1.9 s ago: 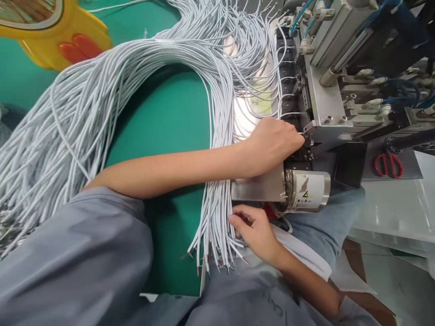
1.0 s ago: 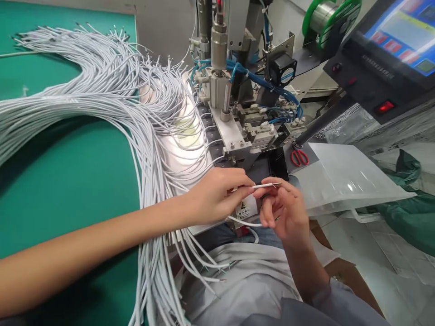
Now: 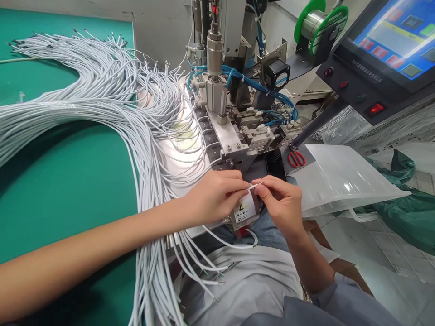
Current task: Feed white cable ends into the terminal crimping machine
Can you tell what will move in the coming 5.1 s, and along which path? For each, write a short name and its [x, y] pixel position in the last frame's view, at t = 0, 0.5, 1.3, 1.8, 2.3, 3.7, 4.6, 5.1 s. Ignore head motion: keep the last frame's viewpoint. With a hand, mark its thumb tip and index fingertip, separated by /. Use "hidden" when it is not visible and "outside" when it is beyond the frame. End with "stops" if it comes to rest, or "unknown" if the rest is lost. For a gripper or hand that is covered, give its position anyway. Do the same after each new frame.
white cable: [251, 187] [249, 186] [246, 179] [243, 176] [244, 178] [236, 174] [225, 171] [218, 163]
left hand: [247, 189]/[249, 197] [247, 190]/[249, 198] [241, 184]/[241, 188] [238, 178]/[236, 184] [240, 184]/[237, 189] [227, 182]/[235, 178] [208, 183]/[212, 187] [205, 177]/[211, 178]
right hand: [257, 186]/[249, 188] [252, 183]/[245, 186] [250, 178]/[244, 183] [248, 178]/[242, 183] [249, 174]/[246, 184] [240, 169]/[242, 173] unknown

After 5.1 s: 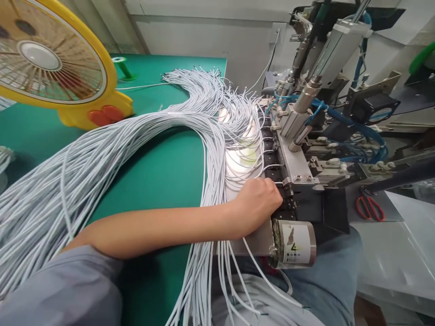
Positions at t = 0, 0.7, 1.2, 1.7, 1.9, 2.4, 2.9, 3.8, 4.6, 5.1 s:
white cable: hidden [276, 282] [330, 247] [325, 238] [320, 232] [314, 223] [316, 221] [297, 202] [295, 201] [293, 203]
left hand: [261, 193]/[265, 195] [308, 234]/[293, 238] [319, 245]/[325, 259] [319, 239]/[314, 248] [314, 233]/[310, 242] [309, 227]/[304, 232] [306, 221]/[304, 226] [292, 203]/[282, 208] [281, 206]/[288, 203] [276, 207]/[287, 202]

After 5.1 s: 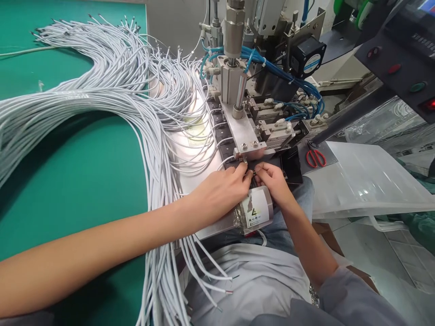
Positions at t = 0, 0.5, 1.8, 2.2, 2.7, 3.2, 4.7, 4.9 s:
white cable: [250, 176] [236, 159] hidden hidden hidden hidden hidden hidden
white cable: hidden hidden [262, 179] [260, 179] [257, 180] [252, 173] [248, 174] [240, 167]
left hand: [234, 185]/[245, 176] [221, 173]/[225, 176] [255, 180]/[256, 189] [255, 181]/[249, 189] [253, 183]/[248, 191] [232, 180]/[242, 177] [222, 184]/[222, 193] [218, 178]/[221, 185]

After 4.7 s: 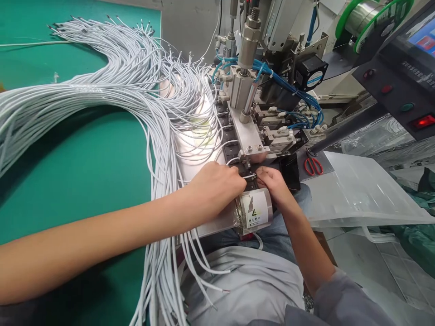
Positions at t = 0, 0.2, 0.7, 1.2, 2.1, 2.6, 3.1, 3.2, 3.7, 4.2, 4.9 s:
white cable: [249, 177] [242, 169] [238, 164] hidden hidden hidden hidden hidden hidden hidden hidden
white cable: hidden hidden [221, 232] [273, 189] [262, 183] [260, 185] [253, 176] [254, 175] [254, 176] [248, 177] hidden
left hand: [224, 185]/[223, 193] [220, 179]/[223, 186] [242, 184]/[235, 190] [262, 187]/[267, 189] [257, 185]/[257, 191] [255, 187]/[253, 193] [235, 181]/[244, 178] [236, 182]/[247, 178] [238, 181]/[246, 178] [230, 186]/[229, 191] [239, 183]/[239, 189]
right hand: [257, 170]/[264, 180] [276, 185]/[273, 195] [229, 245]/[230, 248] [281, 190]/[272, 187] [267, 181]/[259, 188] [265, 178]/[261, 190] [257, 173]/[257, 180] [257, 174]/[258, 180] [256, 173]/[256, 178] [255, 170]/[261, 181] [218, 265]/[219, 278]

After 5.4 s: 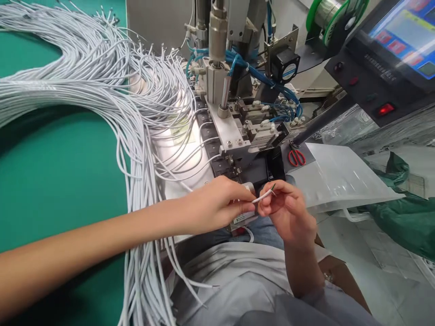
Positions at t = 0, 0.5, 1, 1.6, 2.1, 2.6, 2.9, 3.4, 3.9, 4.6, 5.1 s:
white cable: [261, 197] [253, 192] [249, 185] [248, 182] [238, 172] [237, 172] [237, 171] [228, 170] hidden hidden hidden
white cable: hidden hidden hidden hidden hidden hidden hidden hidden [186, 287] [265, 219] [260, 194]
left hand: [252, 207]/[254, 217] [250, 196]/[250, 207] [245, 190]/[242, 197] [244, 185]/[245, 191] [223, 179]/[228, 179] [223, 179]/[231, 174] [223, 178]/[229, 175] [209, 183]/[211, 187] [220, 172]/[220, 175] [264, 219]/[264, 215] [250, 194]/[250, 208]
right hand: [279, 195]/[267, 192] [256, 193]/[251, 194] [251, 185]/[244, 183] [252, 176]/[246, 185] [243, 170]/[242, 175] [240, 168]/[242, 174] [238, 166]/[241, 173] [263, 172]/[258, 183] [187, 268]/[186, 277] [262, 221]/[262, 219] [260, 194]/[252, 191]

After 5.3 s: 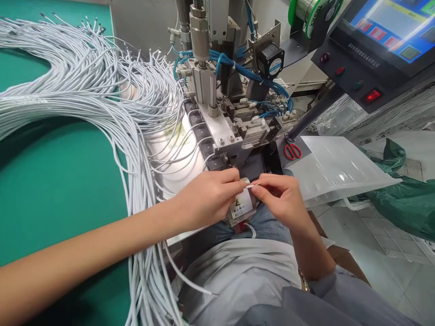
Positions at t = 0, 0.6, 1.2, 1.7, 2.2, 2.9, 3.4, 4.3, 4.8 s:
white cable: [249, 186] [242, 179] [233, 168] [233, 169] [233, 170] [217, 159] [207, 161] stops
left hand: [240, 190]/[243, 196] [235, 184]/[231, 188] [215, 178]/[223, 176] [219, 178]/[229, 172] [220, 177]/[229, 173] [207, 170]/[211, 176] [264, 239]/[260, 225] [243, 192]/[244, 202] [241, 191]/[237, 195]
right hand: [250, 187]/[247, 196] [245, 180]/[244, 194] [237, 165]/[236, 170] [235, 166]/[239, 173] [233, 164]/[238, 172] [177, 276]/[176, 278] unknown

